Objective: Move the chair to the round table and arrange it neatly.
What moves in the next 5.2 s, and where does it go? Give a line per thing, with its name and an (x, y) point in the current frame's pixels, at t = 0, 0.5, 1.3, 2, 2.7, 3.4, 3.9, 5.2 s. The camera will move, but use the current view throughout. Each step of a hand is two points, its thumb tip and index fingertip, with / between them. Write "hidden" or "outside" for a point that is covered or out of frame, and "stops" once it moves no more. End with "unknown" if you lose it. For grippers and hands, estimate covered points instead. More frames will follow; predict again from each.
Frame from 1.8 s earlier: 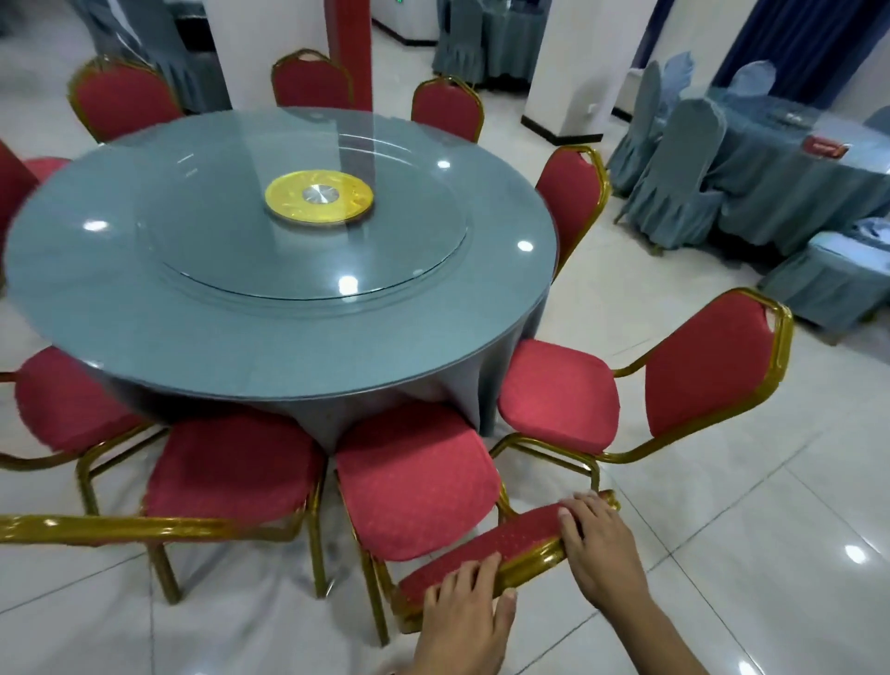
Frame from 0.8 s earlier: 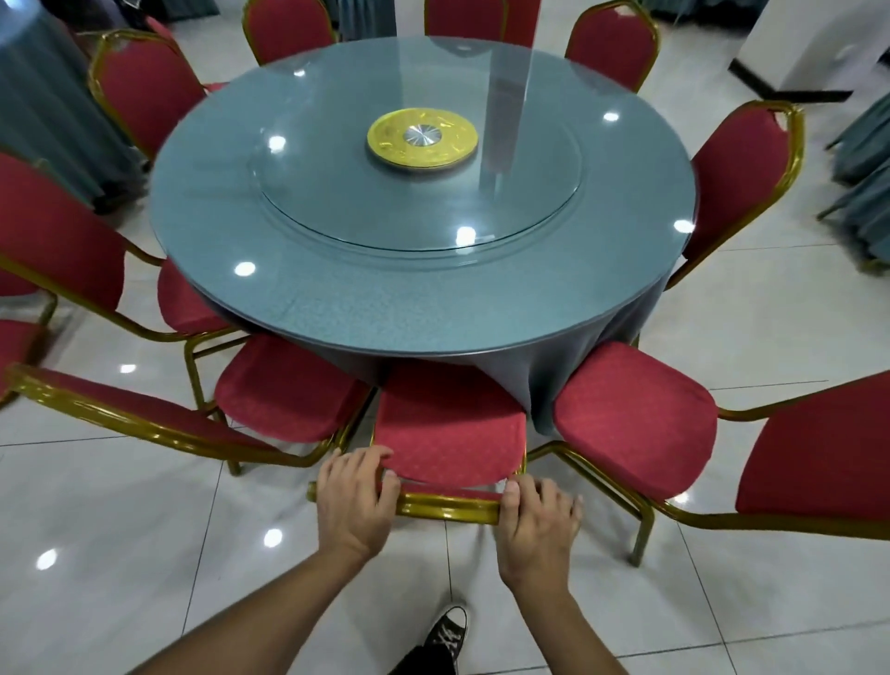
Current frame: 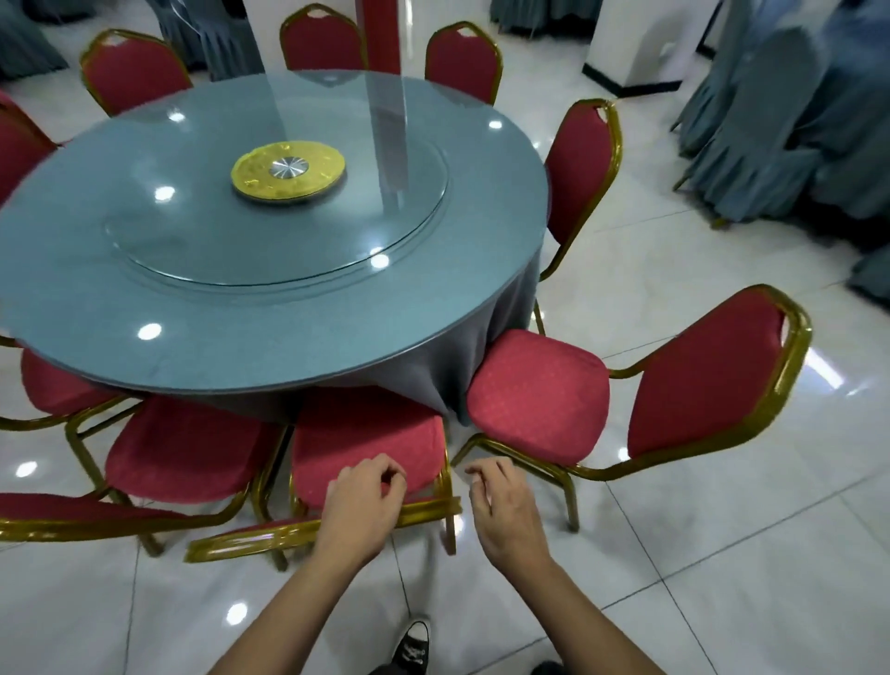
red chair with gold frame: (605, 404) (605, 404) (608, 398) (589, 388) (529, 347) (495, 349) (495, 349) hidden
left hand: (398, 468)/(405, 474) (723, 454)/(733, 452) (819, 368)/(780, 342) (758, 359)/(749, 368) (655, 299)/(640, 305) (703, 366)/(679, 358) (558, 572)/(542, 553) outside
right hand: (476, 477)/(465, 474) (788, 437)/(780, 424) (818, 303)/(800, 293) (793, 301)/(759, 309) (673, 249)/(656, 249) (669, 310)/(665, 317) (524, 464)/(513, 469) outside

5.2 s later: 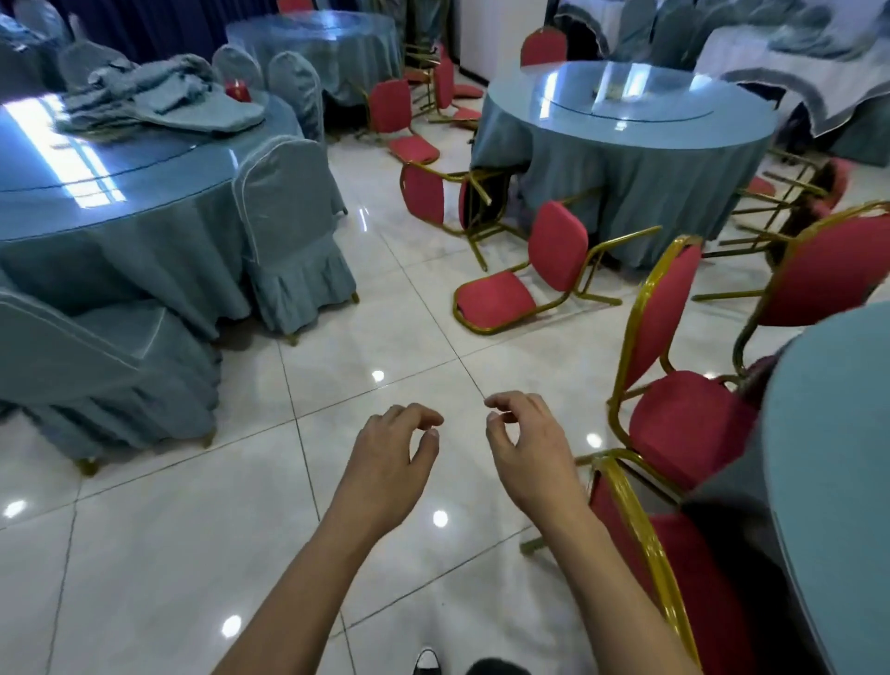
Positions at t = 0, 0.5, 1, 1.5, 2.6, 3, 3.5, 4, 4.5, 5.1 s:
red chair with gold frame: (535, 278) (535, 278) (535, 278) (535, 278) (535, 278) (503, 310) (499, 290) (533, 204) (551, 178) (579, 183)
left hand: (432, 427)/(445, 418) (449, 238)/(457, 238) (441, 164)/(447, 166) (457, 137)/(461, 138) (468, 234)/(477, 234) (467, 287)/(470, 280) (469, 264)/(471, 255) (489, 175)/(491, 177) (510, 147)/(514, 158) (563, 137)/(561, 153)
right hand: (491, 414)/(485, 400) (488, 241)/(484, 234) (472, 173)/(469, 171) (473, 153)/(475, 150) (483, 254)/(496, 253) (485, 313)/(498, 327) (493, 286)/(491, 306) (522, 212)/(520, 220) (536, 175)/(543, 187) (606, 170)/(604, 175)

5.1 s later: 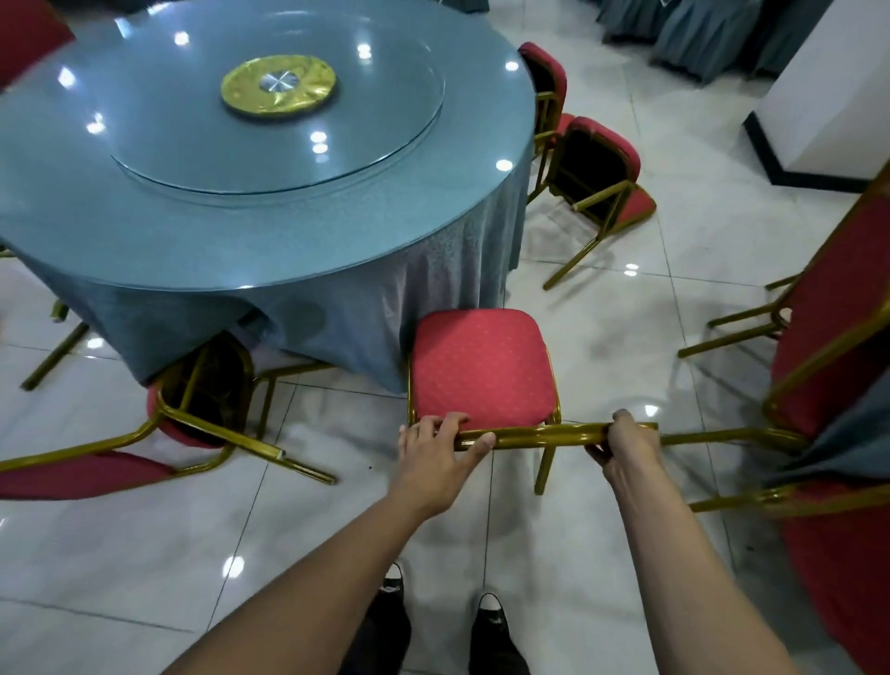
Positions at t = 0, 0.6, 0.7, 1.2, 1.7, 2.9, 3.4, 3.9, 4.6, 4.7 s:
red chair with gold frame: (174, 425) (174, 425) (174, 425) (174, 425) (174, 425) (193, 425) (154, 428) (25, 446) (109, 457) (119, 456)
left hand: (494, 433)/(471, 422) (451, 477)/(448, 439) (399, 493)/(394, 453) outside outside outside outside outside outside outside
right hand: (615, 413)/(614, 420) (520, 419)/(526, 395) (459, 433)/(464, 404) (38, 580)/(49, 537) outside outside outside outside outside outside

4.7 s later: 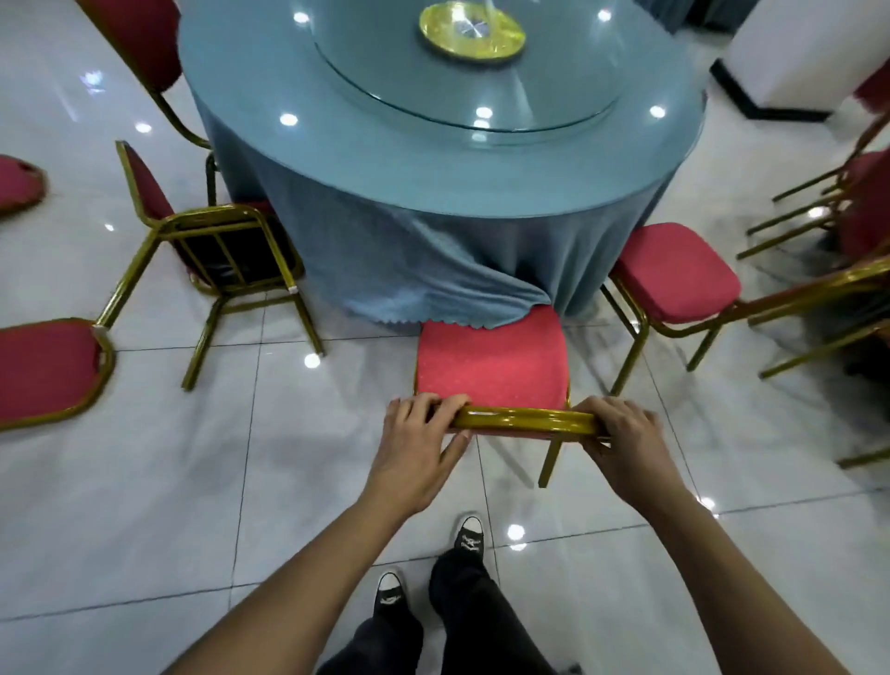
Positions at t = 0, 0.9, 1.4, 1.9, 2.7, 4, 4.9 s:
red chair with gold frame: (494, 376) (518, 396) stops
left hand: (466, 428)/(463, 399) (548, 475)/(561, 444) (505, 459)/(508, 441) (223, 400)/(232, 378) outside outside outside
right hand: (580, 440)/(578, 424) (659, 498)/(661, 451) (533, 454)/(529, 433) (296, 370)/(286, 362) outside outside (16, 23)/(24, 26)

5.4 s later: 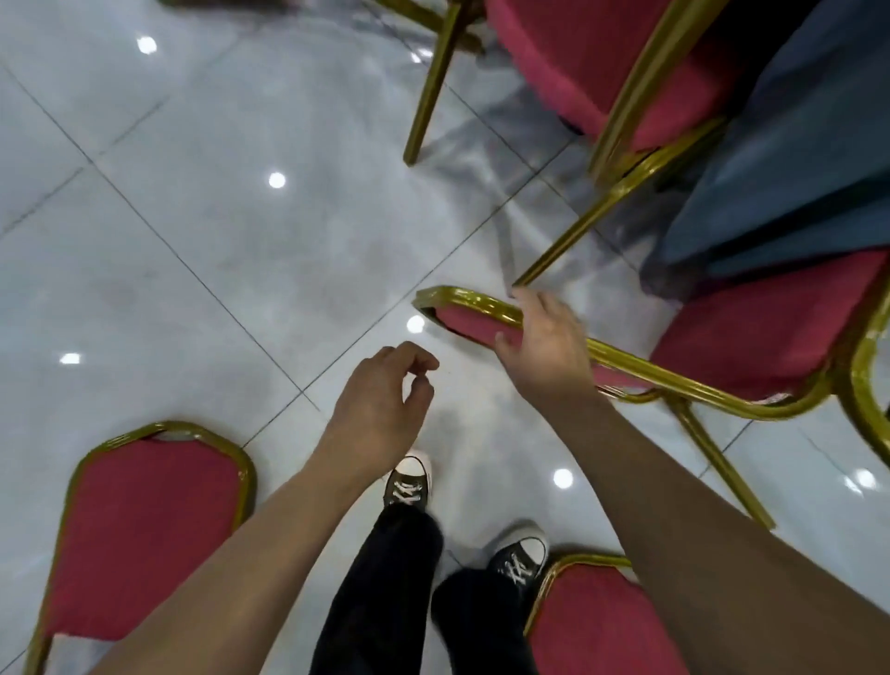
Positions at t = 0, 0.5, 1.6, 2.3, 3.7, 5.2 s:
red chair with gold frame: (695, 355) (722, 371) outside outside hidden hidden
left hand: (418, 381)/(436, 368) (410, 412)/(388, 351) unknown
right hand: (502, 338)/(511, 299) (527, 386)/(539, 370) unknown

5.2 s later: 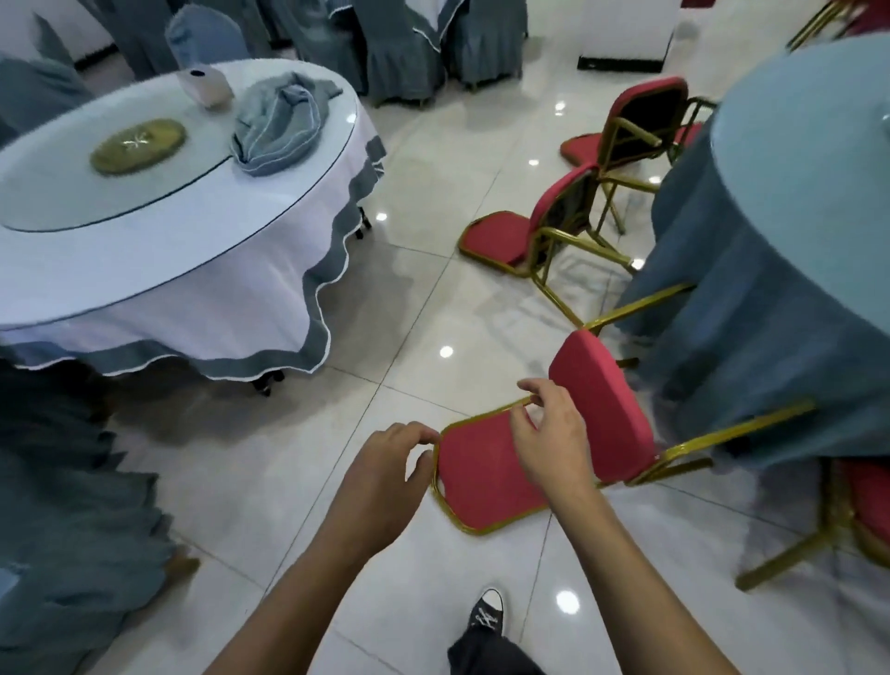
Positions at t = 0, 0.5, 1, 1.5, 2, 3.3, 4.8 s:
red chair with gold frame: (556, 434) (556, 434) (556, 434) (512, 464) (494, 460) (556, 328) (575, 154)
left hand: (429, 450)/(443, 439) (451, 336)/(464, 336) (450, 376)/(467, 370) (459, 434)/(471, 419) (440, 434)/(455, 410) (504, 282)/(522, 271) (488, 94)/(495, 97)
right hand: (518, 404)/(518, 383) (538, 354)/(549, 342) (497, 429)/(506, 427) (486, 503)/(503, 522) (478, 505)/(490, 532) (587, 377)/(619, 413) (519, 109)/(528, 104)

